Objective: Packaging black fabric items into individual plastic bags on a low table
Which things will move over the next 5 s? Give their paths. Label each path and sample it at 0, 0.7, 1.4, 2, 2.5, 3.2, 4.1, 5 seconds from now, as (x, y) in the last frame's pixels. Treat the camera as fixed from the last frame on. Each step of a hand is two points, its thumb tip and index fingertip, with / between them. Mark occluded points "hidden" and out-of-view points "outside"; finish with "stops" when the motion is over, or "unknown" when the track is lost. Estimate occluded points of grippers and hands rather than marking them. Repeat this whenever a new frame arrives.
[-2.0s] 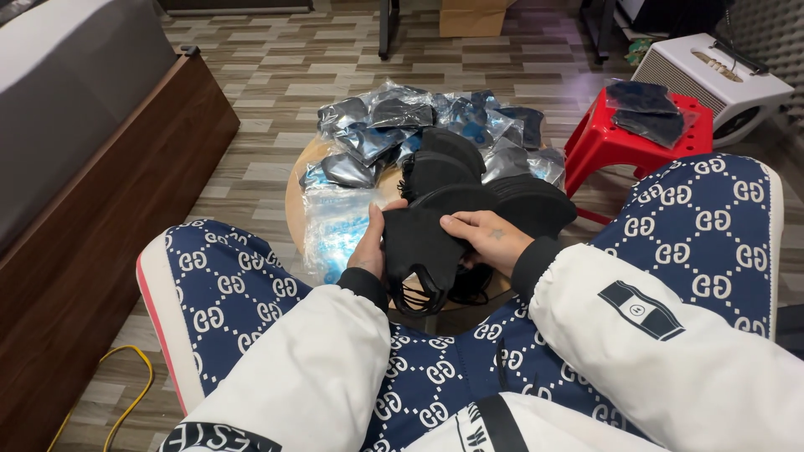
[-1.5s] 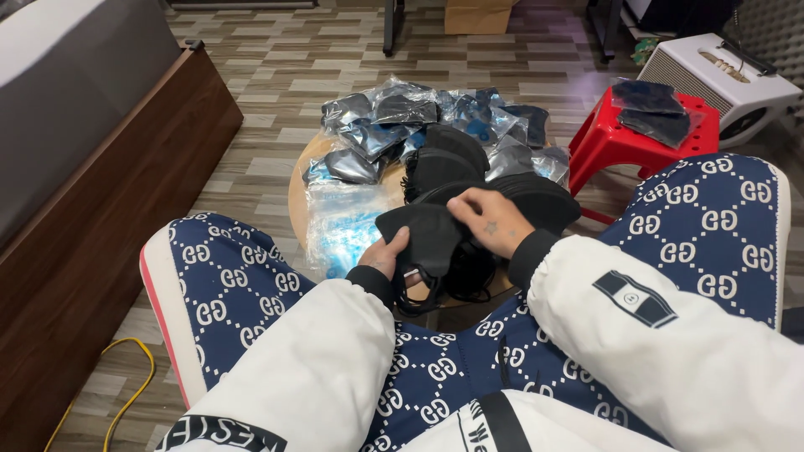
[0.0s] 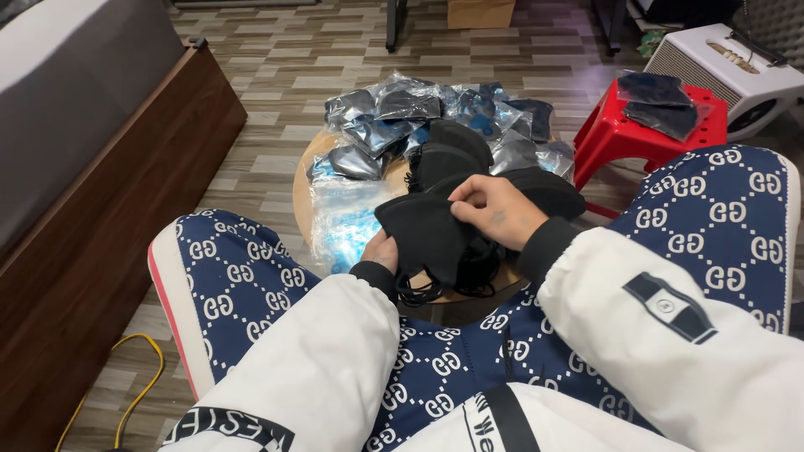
left hand: (403, 220)/(393, 221) (405, 206)/(400, 223) (388, 198)/(410, 195) (397, 221)/(388, 228) (401, 221)/(390, 228) (397, 221)/(385, 228) (405, 221)/(394, 221) (391, 199)/(409, 197)
right hand: (457, 210)/(454, 205) (452, 207)/(457, 208) (449, 208)/(449, 221) (478, 216)/(483, 183) (483, 210)/(499, 172) (496, 173)/(496, 170) (460, 220)/(462, 213) (466, 214)/(459, 224)

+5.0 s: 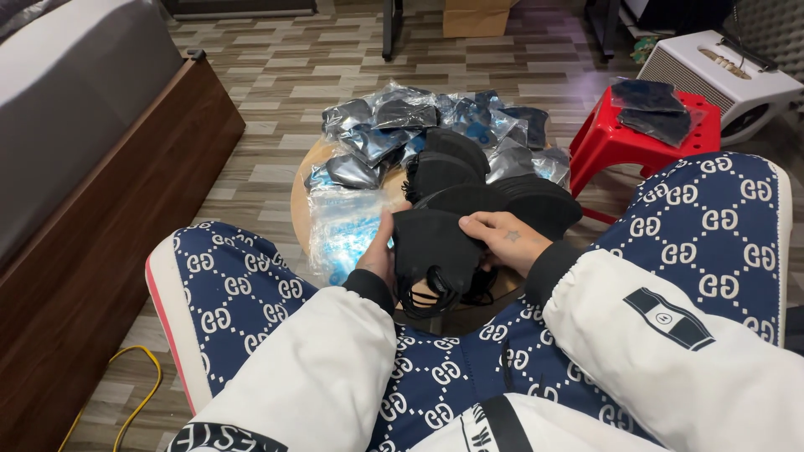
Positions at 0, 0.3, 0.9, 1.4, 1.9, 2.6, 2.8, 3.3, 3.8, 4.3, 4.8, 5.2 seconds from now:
stack of black fabric masks: (433, 245) (432, 247) (435, 250) (417, 247) (415, 243) (425, 249) (428, 247) (432, 243) (436, 238) (449, 235) (460, 209) (459, 209)
left hand: (387, 205)/(406, 203) (385, 205)/(415, 198) (413, 228)/(407, 240) (393, 233)/(387, 245) (394, 228)/(385, 239) (391, 228)/(402, 229) (384, 229)/(402, 230) (405, 208)/(400, 222) (386, 200)/(405, 192) (420, 231)/(412, 225) (365, 240)/(349, 242) (377, 254)/(364, 252)
right hand: (463, 219)/(456, 229) (457, 222)/(451, 240) (456, 218)/(455, 233) (483, 224)/(489, 183) (498, 186)/(497, 178) (462, 228)/(461, 222) (464, 229)/(470, 226) (461, 221)/(469, 211) (459, 222)/(453, 228) (471, 197)/(474, 202) (481, 210)/(497, 201) (480, 211)/(491, 202)

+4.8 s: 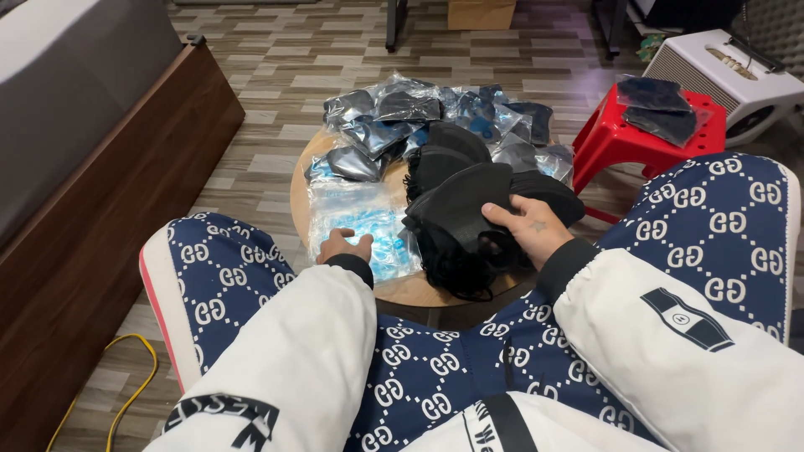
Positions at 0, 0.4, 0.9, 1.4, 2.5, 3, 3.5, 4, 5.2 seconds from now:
stack of black fabric masks: (464, 205) (463, 204) (464, 205) (466, 205) (493, 168) (478, 187) (463, 197) (462, 200) (431, 170)
clear plastic bag: (358, 226) (358, 226) (365, 226) (365, 225) (444, 222) (458, 228) (462, 214) (468, 200) (429, 168)
left hand: (367, 234)/(351, 235) (378, 248)/(365, 246) (344, 244)/(319, 247) (330, 238)/(318, 238) (419, 224)/(407, 217) (445, 225)/(435, 216) (452, 201)/(445, 187) (429, 173)/(406, 154) (404, 190)/(396, 185)
right hand: (486, 206)/(501, 197) (484, 207)/(495, 198) (485, 208)/(494, 201) (487, 207)/(489, 207) (508, 169)/(509, 159) (489, 199)/(496, 193) (487, 201)/(478, 192) (494, 198)/(486, 191) (447, 211)/(460, 213)

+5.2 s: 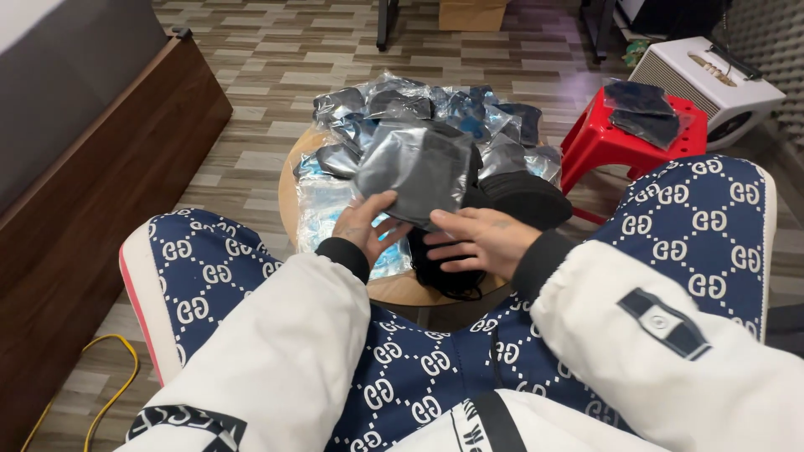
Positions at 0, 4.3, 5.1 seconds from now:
left hand: (393, 192)/(385, 186) (367, 218)/(360, 243) (385, 221)/(377, 248)

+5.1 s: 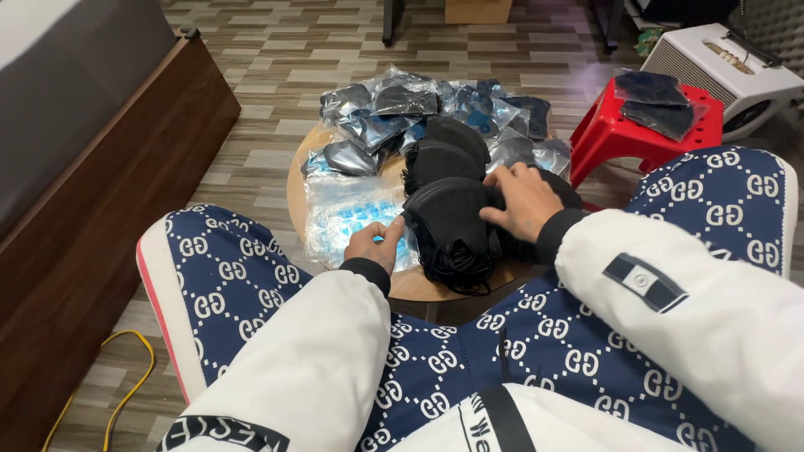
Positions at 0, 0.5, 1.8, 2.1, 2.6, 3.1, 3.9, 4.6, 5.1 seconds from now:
stack of black fabric masks: (450, 213) (452, 208) (415, 236) (420, 233) (420, 235) (410, 232) (437, 233) stops
left hand: (397, 217)/(390, 244) (405, 223)/(399, 248) (412, 224)/(395, 232) (419, 223)/(400, 230) (415, 225)/(397, 231) (397, 217)/(380, 227) (418, 196)/(418, 226) (395, 189)/(412, 181) (385, 187)/(416, 180)
right hand: (483, 213)/(490, 183) (487, 208)/(498, 181) (481, 216)/(484, 201) (473, 212)/(480, 181) (480, 203)/(491, 176) (511, 182)/(511, 172) (473, 223)/(477, 219) (467, 216)/(459, 220) (462, 211)/(454, 219)

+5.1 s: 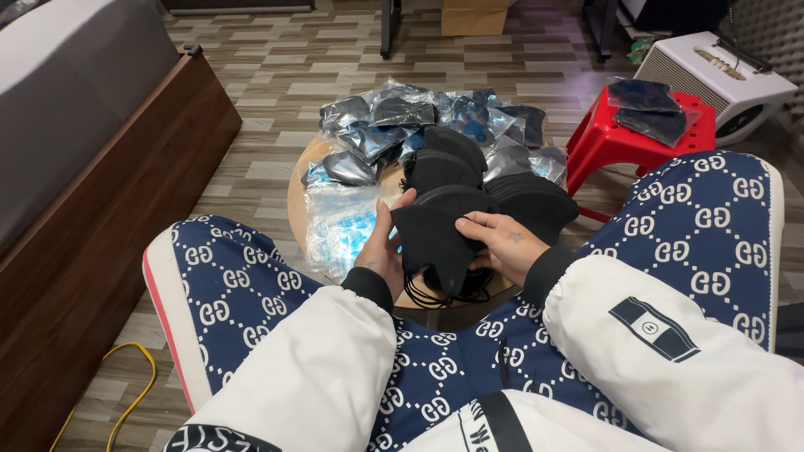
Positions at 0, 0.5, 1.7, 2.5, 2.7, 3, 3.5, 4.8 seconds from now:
stack of black fabric masks: (435, 240) (435, 243) (417, 249) (426, 253) (431, 251) (438, 248) (438, 251) (423, 249)
left hand: (381, 198)/(412, 191) (410, 208)/(424, 210) (406, 232)/(392, 243) (407, 230)/(404, 241) (415, 230)/(415, 241) (412, 210)/(416, 235) (411, 201)/(426, 206) (405, 232)/(395, 243)
right hand: (458, 221)/(450, 229) (454, 222)/(450, 229) (481, 206)/(489, 190) (470, 235)/(465, 225) (469, 231)/(472, 226) (466, 233)/(471, 230) (464, 234)/(457, 237) (474, 221)/(477, 203)

